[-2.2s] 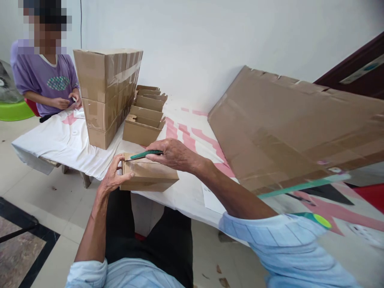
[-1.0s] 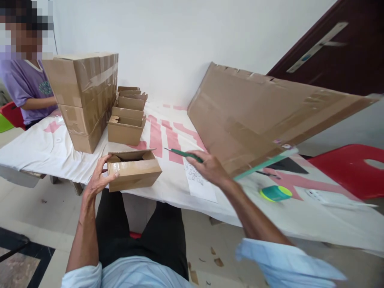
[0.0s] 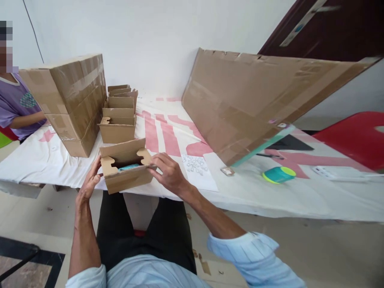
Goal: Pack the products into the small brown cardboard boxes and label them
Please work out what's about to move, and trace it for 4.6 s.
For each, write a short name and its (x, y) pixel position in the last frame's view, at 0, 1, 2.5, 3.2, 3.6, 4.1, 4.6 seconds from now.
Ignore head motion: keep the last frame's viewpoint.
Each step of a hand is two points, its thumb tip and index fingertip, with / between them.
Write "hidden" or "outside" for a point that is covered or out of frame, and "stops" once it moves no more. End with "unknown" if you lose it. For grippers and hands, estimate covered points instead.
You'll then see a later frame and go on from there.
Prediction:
small brown cardboard box: (126, 166) (126, 172) (129, 173) (132, 177) (129, 157) stops
cartoon-print pencil pouch: (130, 167) (130, 167) (130, 172) (136, 149) (128, 142) (135, 158) (136, 184)
left hand: (101, 175)/(101, 154) (114, 183)/(106, 160) (116, 184)/(107, 158) (125, 168)/(112, 139) (119, 146)/(113, 145) (126, 170)/(117, 156) (129, 191)/(123, 181)
right hand: (148, 168)/(145, 168) (146, 174)/(139, 177) (139, 173)/(136, 172) (151, 144)/(150, 148) (151, 144)/(142, 137) (158, 151)/(155, 155) (145, 182)/(146, 181)

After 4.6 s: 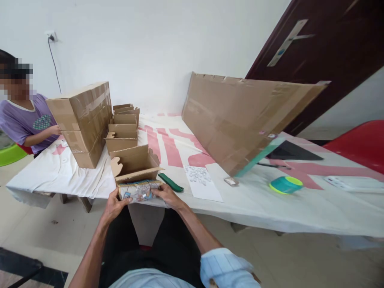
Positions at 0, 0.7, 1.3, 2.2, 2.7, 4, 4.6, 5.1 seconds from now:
cartoon-print pencil pouch: (140, 191) (137, 192) (138, 192) (141, 199) (143, 201) (145, 196) stops
left hand: (134, 197)/(128, 188) (138, 193)/(127, 184) (137, 191)/(131, 185) (141, 196)/(136, 191) (142, 198)/(137, 192) (143, 191)/(135, 189) (144, 193)/(137, 188) (142, 195)/(135, 189)
right hand: (148, 188)/(150, 189) (139, 192)/(144, 184) (148, 192)/(148, 188) (149, 197)/(144, 196) (149, 200)/(146, 200) (197, 183)/(194, 186) (215, 178)/(211, 179) (213, 177)/(210, 176)

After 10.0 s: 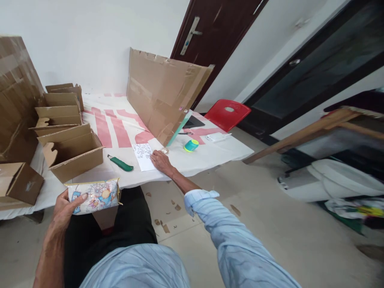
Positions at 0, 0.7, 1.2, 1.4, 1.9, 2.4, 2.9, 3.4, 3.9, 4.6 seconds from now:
cartoon-print pencil pouch: (94, 196) (93, 196) (93, 197) (93, 197) (94, 197) (94, 197) (93, 197) (93, 196) (91, 194) (90, 157)
left hand: (89, 194)/(83, 192) (88, 194)/(83, 192) (88, 195)/(83, 193) (89, 195)/(83, 192) (88, 195)/(83, 193) (88, 195)/(83, 193) (87, 195)/(83, 192) (87, 195)/(82, 192) (81, 196)/(80, 191) (75, 173)/(66, 157)
right hand: (151, 158)/(151, 162) (153, 157)/(151, 157) (153, 155)/(151, 159) (151, 156)/(151, 158) (151, 157)/(149, 158) (151, 157)/(148, 158) (153, 157)/(150, 157) (156, 153)/(154, 155) (111, 190)/(106, 184) (116, 149)/(116, 149)

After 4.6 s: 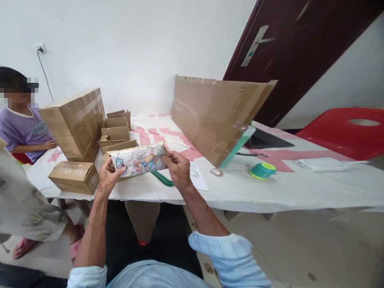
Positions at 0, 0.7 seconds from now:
cartoon-print pencil pouch: (139, 160) (140, 173)
left hand: (129, 168)/(123, 158) (131, 174)/(126, 174)
right hand: (160, 156)/(159, 157) (156, 169)/(157, 175)

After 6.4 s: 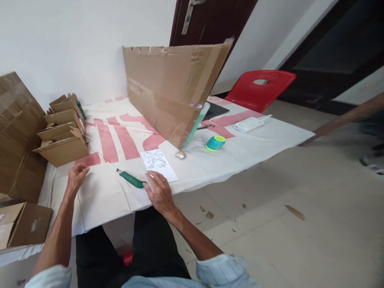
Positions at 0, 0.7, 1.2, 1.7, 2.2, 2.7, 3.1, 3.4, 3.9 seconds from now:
small taped brown cardboard box: (23, 225) (23, 225) (23, 225) (74, 212) (116, 195) (117, 194) (107, 204) (113, 201) (115, 201)
left hand: (91, 169)/(87, 170) (83, 225)/(84, 221) outside (32, 240)/(26, 231) (88, 246)/(70, 204) (95, 246)/(71, 211) (108, 239)/(77, 206) (113, 236)/(81, 203) (115, 236)/(83, 202)
right hand: (144, 183)/(142, 175) (152, 192)/(149, 189) (129, 228)/(128, 231) (128, 220)/(125, 212) (133, 193)/(132, 186) (134, 186)/(133, 184) (72, 220)/(75, 220) (85, 207)/(89, 209) (86, 206)/(91, 209)

